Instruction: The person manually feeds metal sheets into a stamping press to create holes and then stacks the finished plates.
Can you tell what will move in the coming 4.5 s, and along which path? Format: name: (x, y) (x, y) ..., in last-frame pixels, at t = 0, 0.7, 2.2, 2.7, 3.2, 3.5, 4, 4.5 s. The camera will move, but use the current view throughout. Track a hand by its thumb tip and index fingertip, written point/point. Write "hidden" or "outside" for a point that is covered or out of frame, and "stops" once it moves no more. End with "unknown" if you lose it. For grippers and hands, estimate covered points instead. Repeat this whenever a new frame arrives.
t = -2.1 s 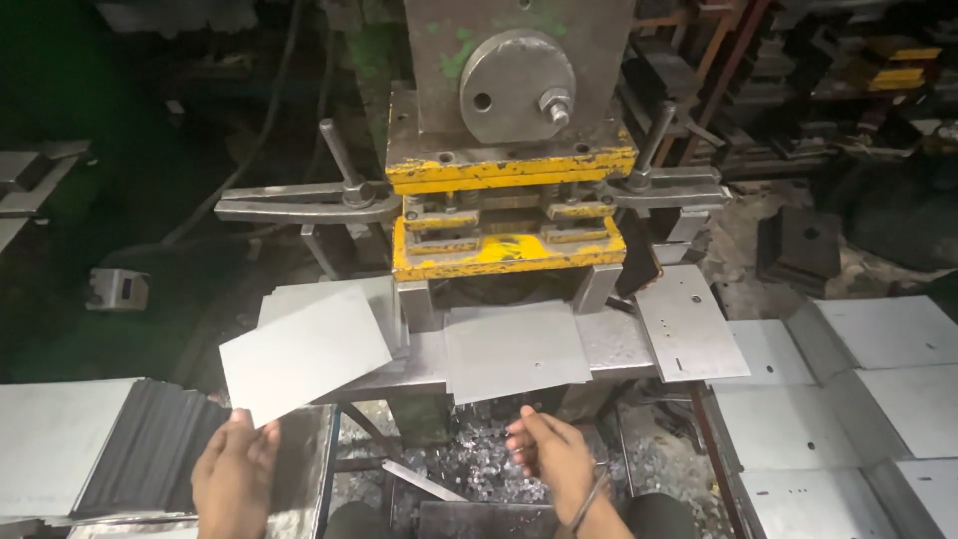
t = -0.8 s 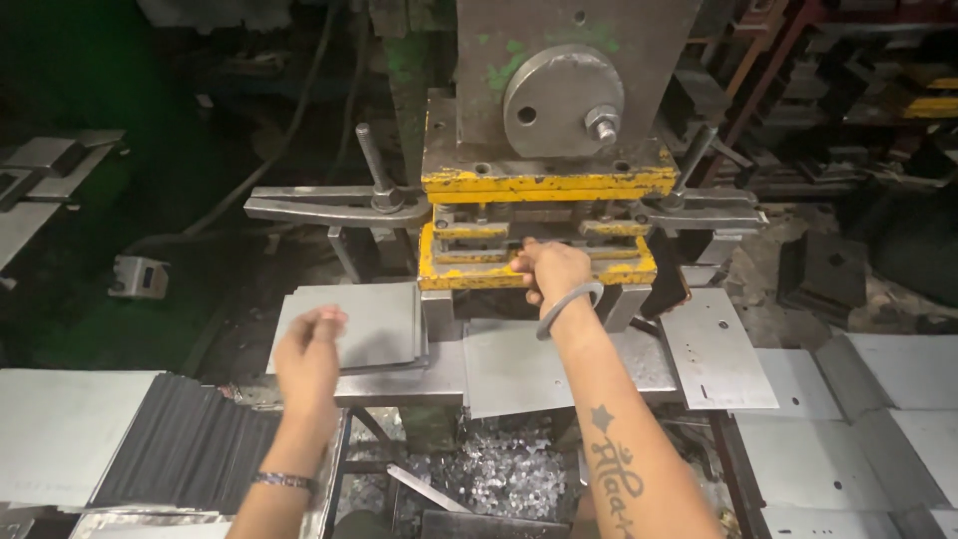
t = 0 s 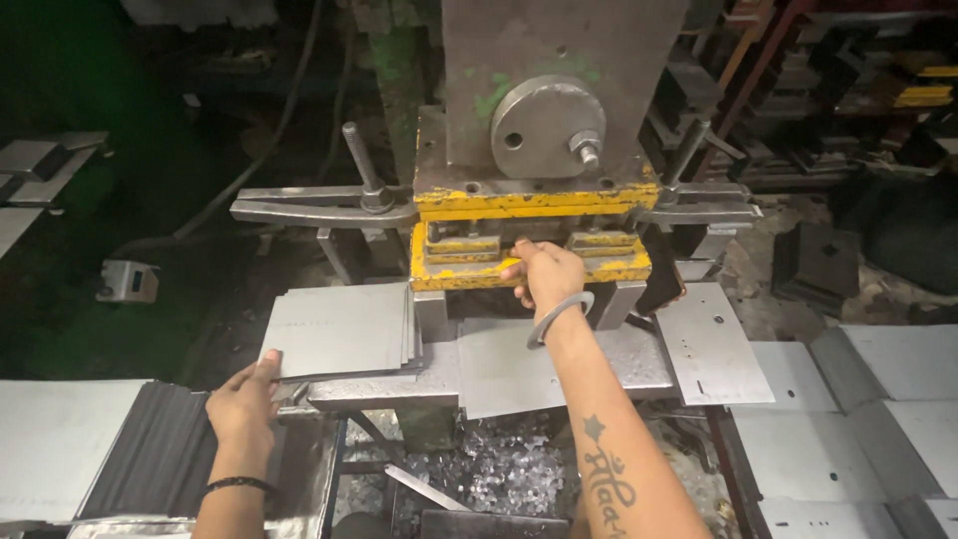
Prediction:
grey rectangular metal sheet: (527, 295) (530, 338) (511, 368) stops
grey rectangular metal sheet: (335, 331) (335, 331) (529, 293) (522, 247) (519, 243) (518, 242) hidden hidden
left hand: (273, 356)/(270, 365) (275, 355)/(270, 364) (354, 336)/(321, 316) (392, 362)/(338, 318) stops
right hand: (521, 242)/(513, 254) (534, 390)/(528, 398) (589, 321)/(586, 315) (529, 257)/(521, 259) (529, 241)/(528, 249) (529, 237)/(524, 249) (534, 237)/(529, 247) (532, 235)/(534, 235)

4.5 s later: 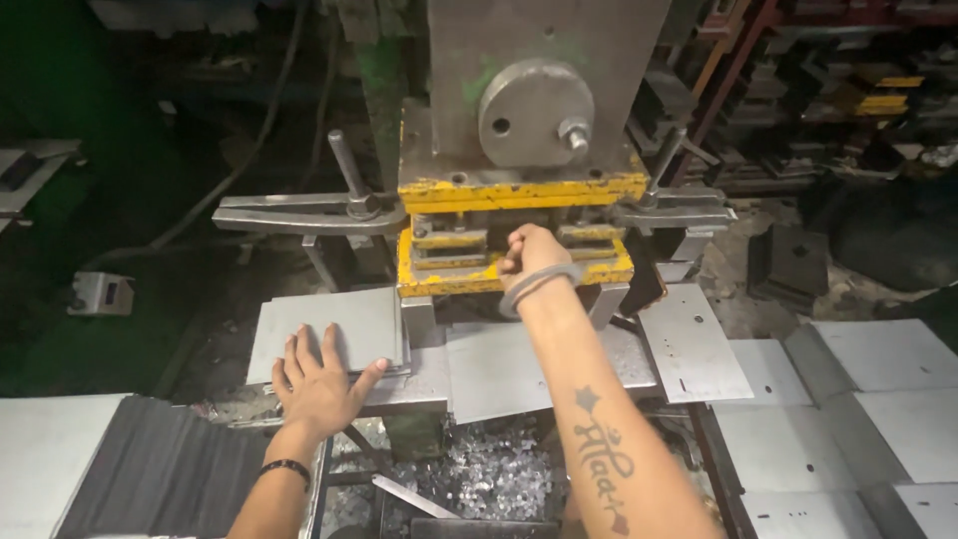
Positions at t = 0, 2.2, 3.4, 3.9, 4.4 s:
left hand: (383, 365)/(326, 326) (366, 369)/(320, 333) (367, 373)/(318, 329) (374, 371)/(324, 327) (335, 345)/(286, 322)

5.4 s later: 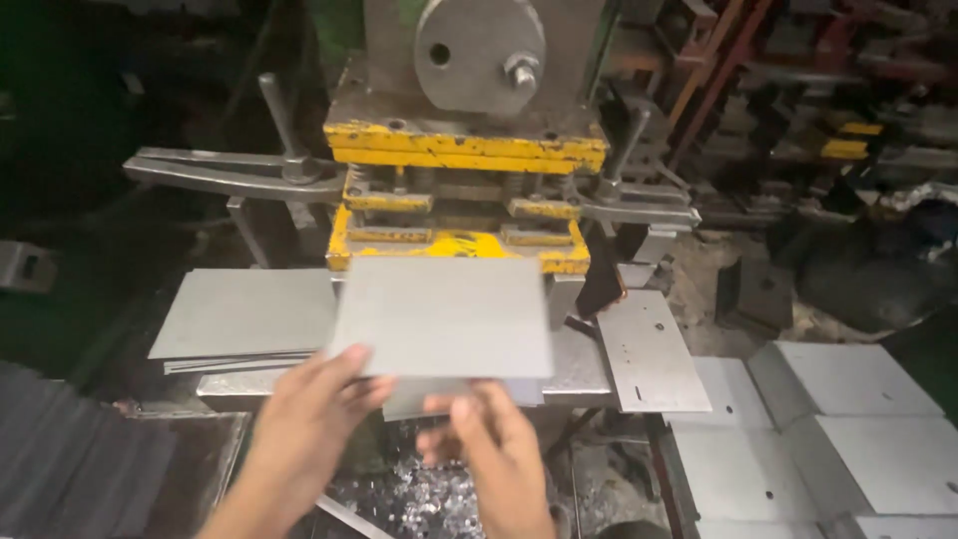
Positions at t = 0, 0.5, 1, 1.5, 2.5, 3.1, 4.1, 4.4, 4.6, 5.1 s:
grey rectangular metal sheet: (443, 317) (465, 222) (457, 226) (459, 236) (465, 260) (467, 367) (438, 364) stops
left hand: (347, 351)/(367, 352) (346, 291)/(366, 289) (328, 356)/(288, 302) (342, 372)/(289, 300) (340, 377)/(286, 306) (331, 370)/(286, 303) (374, 304)/(387, 288) (364, 298)/(385, 290) (302, 323)/(322, 315) (345, 377)/(282, 308)
right hand: (469, 405)/(454, 373) (459, 230)/(450, 235) (468, 219)/(458, 227) (471, 219)/(459, 229) (471, 300)/(461, 296) (485, 409)/(474, 431) (419, 369)/(417, 348) (440, 266)/(431, 275) (463, 251)/(459, 253) (455, 229)/(447, 240)

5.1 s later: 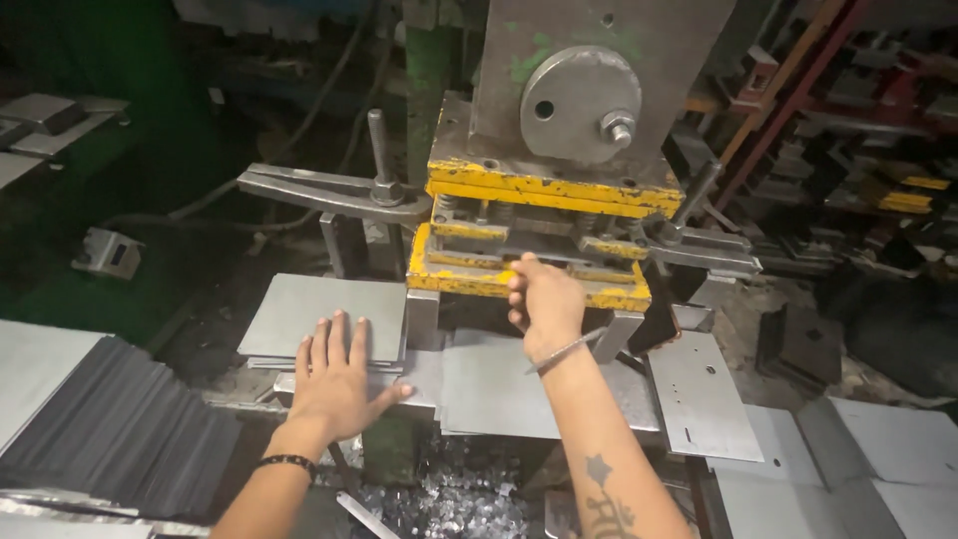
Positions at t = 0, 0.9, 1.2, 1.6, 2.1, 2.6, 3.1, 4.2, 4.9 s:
left hand: (410, 389)/(357, 317) (411, 386)/(355, 317) (412, 384)/(356, 315) (412, 390)/(354, 316) (413, 393)/(354, 319) (413, 393)/(354, 318) (353, 394)/(353, 351) (252, 368)/(260, 378) (339, 336)/(354, 346)
right hand: (528, 258)/(520, 268) (533, 253)/(528, 256) (533, 253)/(526, 264) (538, 255)/(529, 259) (544, 255)/(544, 263) (529, 436)/(516, 451) (491, 429)/(520, 384) (496, 428)/(518, 384) (476, 414)/(479, 385)

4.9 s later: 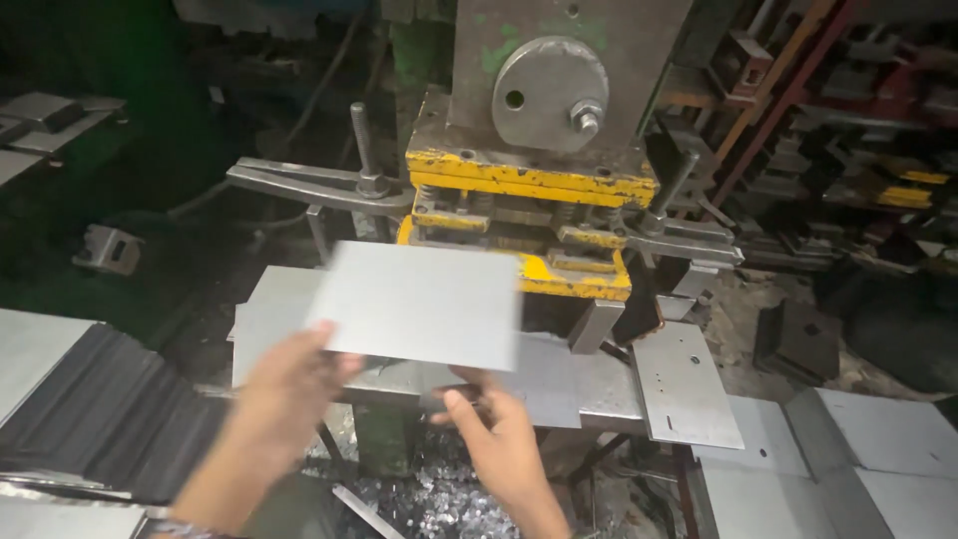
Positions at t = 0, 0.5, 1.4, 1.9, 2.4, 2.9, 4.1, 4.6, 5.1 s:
left hand: (319, 326)/(335, 336) (393, 273)/(419, 282) (398, 376)/(355, 303) (399, 376)/(357, 304) (398, 378)/(354, 303) (397, 378)/(354, 305) (371, 359)/(335, 302) (383, 383)/(334, 309) (384, 383)/(333, 310)
right hand: (453, 402)/(458, 374) (513, 258)/(509, 263) (513, 241)/(507, 257) (518, 239)/(508, 247) (502, 240)/(507, 250) (524, 373)/(522, 392) (537, 355)/(529, 346) (509, 273)/(499, 272) (518, 259)/(500, 260)

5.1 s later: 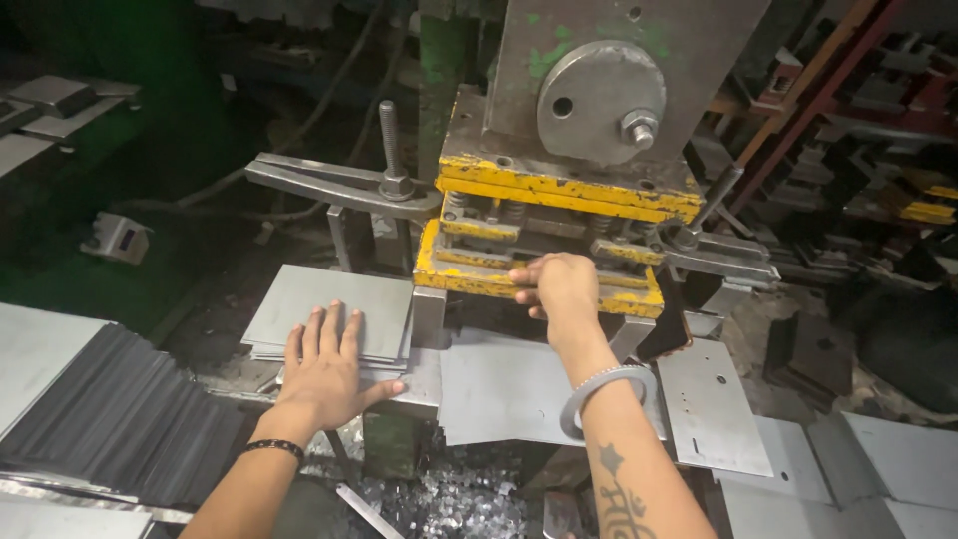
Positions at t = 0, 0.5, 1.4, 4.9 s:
left hand: (400, 388)/(350, 310) (400, 389)/(350, 309) (400, 388)/(349, 308) (376, 286)/(357, 269)
right hand: (544, 265)/(525, 265) (551, 260)/(530, 262) (528, 264)/(526, 265) (520, 462)/(505, 471)

